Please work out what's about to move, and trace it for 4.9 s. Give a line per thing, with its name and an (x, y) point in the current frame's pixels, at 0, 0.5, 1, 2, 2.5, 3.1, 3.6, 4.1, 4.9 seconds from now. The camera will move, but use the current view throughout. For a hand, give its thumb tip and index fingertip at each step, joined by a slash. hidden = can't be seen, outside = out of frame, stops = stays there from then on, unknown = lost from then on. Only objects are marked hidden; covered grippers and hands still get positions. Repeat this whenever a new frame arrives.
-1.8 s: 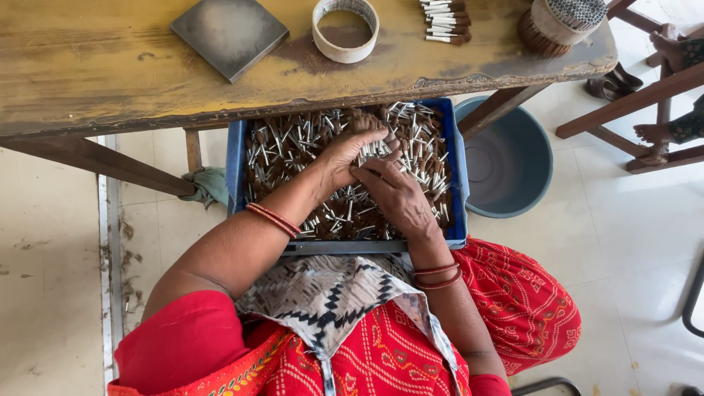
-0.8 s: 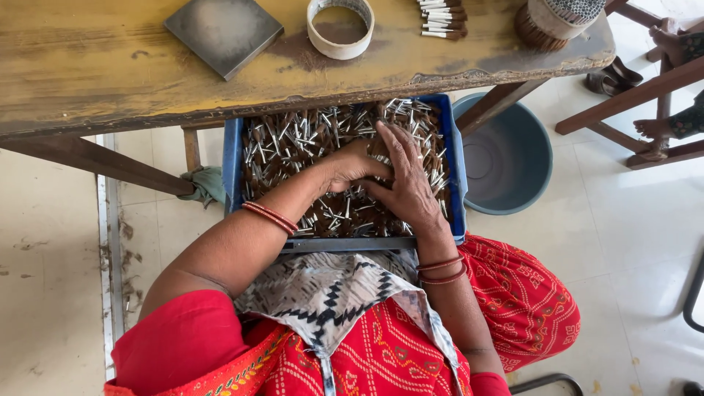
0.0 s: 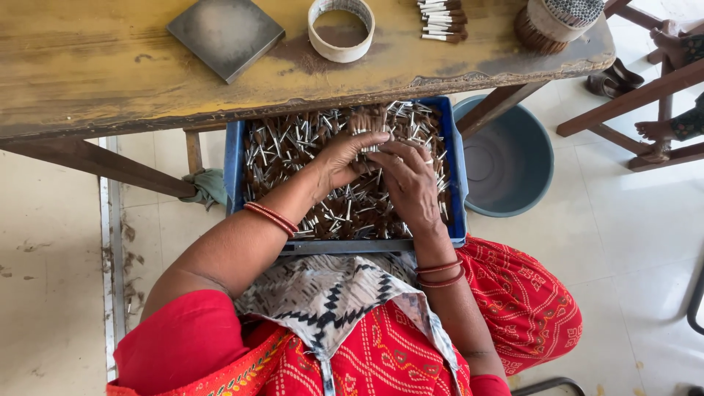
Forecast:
bunch of brown-bristled brush heads: (368, 134) (378, 150) (380, 153) (375, 159) (387, 169) (376, 150) (393, 171) (382, 142) (384, 144)
left hand: (385, 137)/(390, 133) (392, 142)/(394, 138) (392, 146)/(395, 142) (381, 175)/(381, 145) (393, 181)/(400, 126) (398, 159)/(397, 145) (398, 185)/(412, 126) (395, 156)/(393, 135) (396, 164)/(394, 149)
right hand: (385, 167)/(374, 155) (401, 153)/(403, 145) (397, 160)/(394, 153) (370, 175)/(377, 145) (392, 159)/(391, 149) (416, 149)/(417, 143) (401, 155)/(405, 144) (396, 157)/(399, 142) (398, 158)/(400, 148)

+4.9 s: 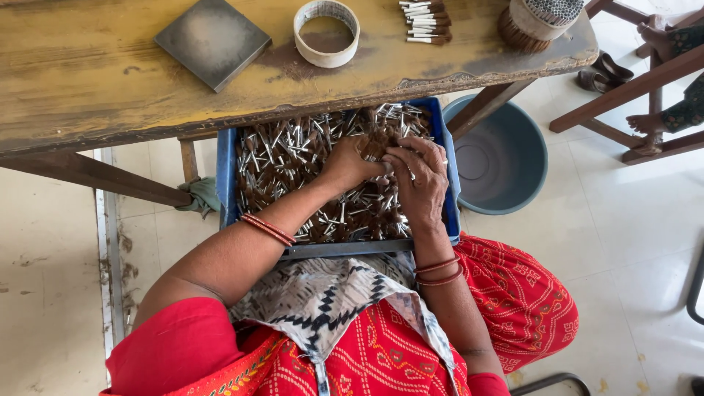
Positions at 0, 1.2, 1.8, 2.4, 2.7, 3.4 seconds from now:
bunch of brown-bristled brush heads: (376, 146) (369, 140) (369, 143) (374, 159) (374, 164) (371, 154)
left hand: (389, 166)/(387, 150) (385, 148)/(384, 135) (385, 148)/(388, 138) (389, 182)/(399, 158) (390, 180)/(397, 149) (371, 160)/(373, 140)
right hand: (390, 159)/(391, 149) (393, 158)/(399, 151) (400, 150)/(399, 139) (355, 193)/(376, 131) (361, 193)/(375, 133) (370, 169)/(374, 145)

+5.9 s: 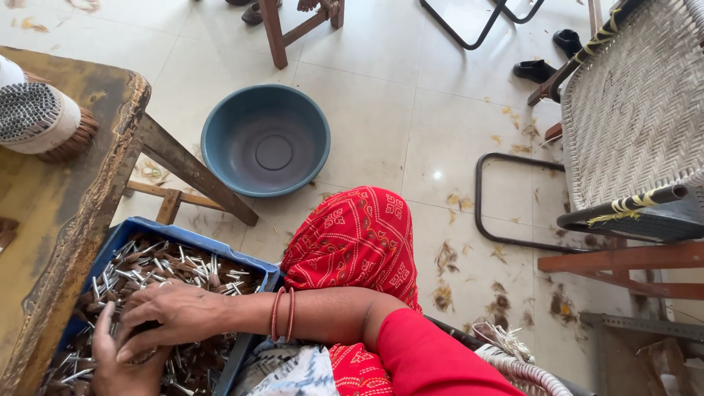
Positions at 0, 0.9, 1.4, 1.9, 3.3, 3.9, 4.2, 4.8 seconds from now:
right hand: (129, 357)/(118, 339) (157, 385)/(88, 360) (157, 380)/(82, 355) (130, 339)/(131, 306) outside (184, 211)/(178, 195) (189, 216)/(182, 206) (182, 231)/(173, 210)

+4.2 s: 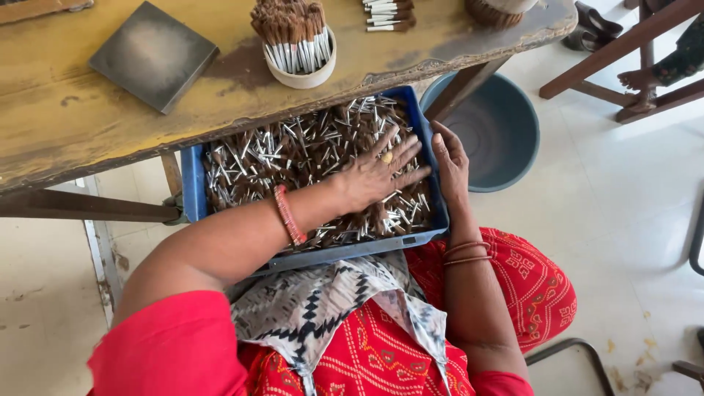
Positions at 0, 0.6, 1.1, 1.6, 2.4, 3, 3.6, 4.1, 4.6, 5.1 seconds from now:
bunch of brown-bristled brush heads: hidden hidden (344, 165) (343, 158) (354, 159) (336, 149) (331, 148) (326, 154) (339, 153) (341, 160)
left hand: (383, 190)/(431, 166) (331, 183)/(324, 157) (359, 191)/(363, 168) (358, 173)/(352, 152) (363, 182)/(350, 157) (360, 170)/(356, 152) (345, 151)/(355, 151) (330, 136)/(340, 141) (351, 157)/(355, 149) (358, 180)/(347, 166)
right hand: (439, 136)/(435, 123) (431, 140)/(436, 120) (348, 172)/(347, 155) (346, 178)/(350, 157) (342, 177)/(346, 151) (348, 174)/(346, 157) (350, 175)/(344, 164) (325, 212)/(319, 175) (337, 193)/(333, 178) (355, 179)/(343, 173)

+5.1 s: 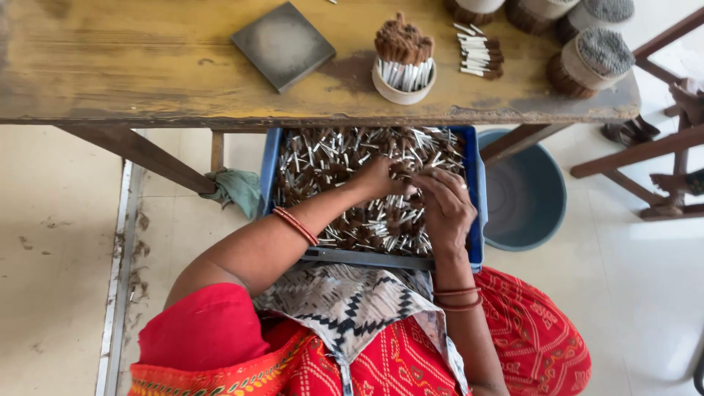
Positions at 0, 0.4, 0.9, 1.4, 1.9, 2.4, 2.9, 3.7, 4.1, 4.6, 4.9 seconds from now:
left hand: (414, 194)/(404, 180) (419, 179)/(414, 163) (417, 177)/(418, 169) (416, 196)/(416, 179) (416, 160)/(419, 163) (409, 151)/(415, 160) (414, 201)/(416, 181) (423, 195)/(421, 173) (411, 184)/(400, 181) (421, 192)/(414, 178) (418, 177)/(411, 169)
right hand: (426, 187)/(419, 177) (417, 187)/(418, 176) (425, 186)/(425, 175) (397, 199)/(421, 159) (417, 186)/(418, 173) (414, 193)/(413, 183) (390, 202)/(409, 157) (430, 175)/(433, 162) (418, 188)/(412, 176) (418, 179)/(431, 155) (429, 179)/(427, 170)

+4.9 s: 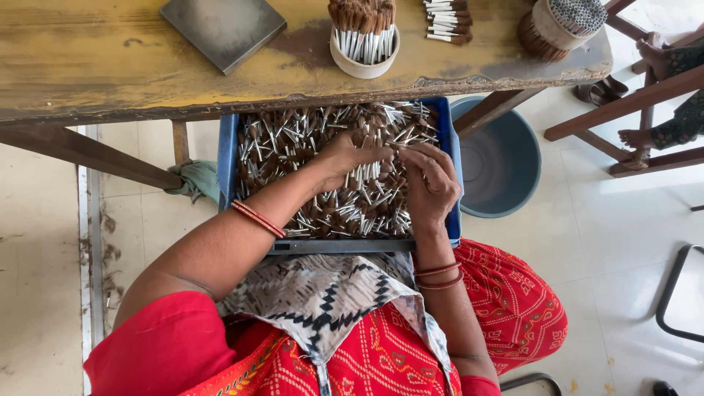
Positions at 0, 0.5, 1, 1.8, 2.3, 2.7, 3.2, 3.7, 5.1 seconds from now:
left hand: (388, 157)/(381, 148) (387, 172)/(389, 152) (388, 154)/(385, 144) (375, 131)/(382, 136) (372, 122)/(383, 134) (390, 170)/(394, 154) (390, 158)/(390, 146) (391, 167)/(388, 145) (388, 141)/(395, 138)
right hand: (397, 159)/(395, 150) (369, 176)/(381, 137) (393, 162)/(390, 149) (367, 183)/(362, 154) (378, 176)/(374, 165) (363, 181)/(386, 138) (395, 161)/(401, 152) (386, 161)/(394, 144) (404, 165)/(395, 151)

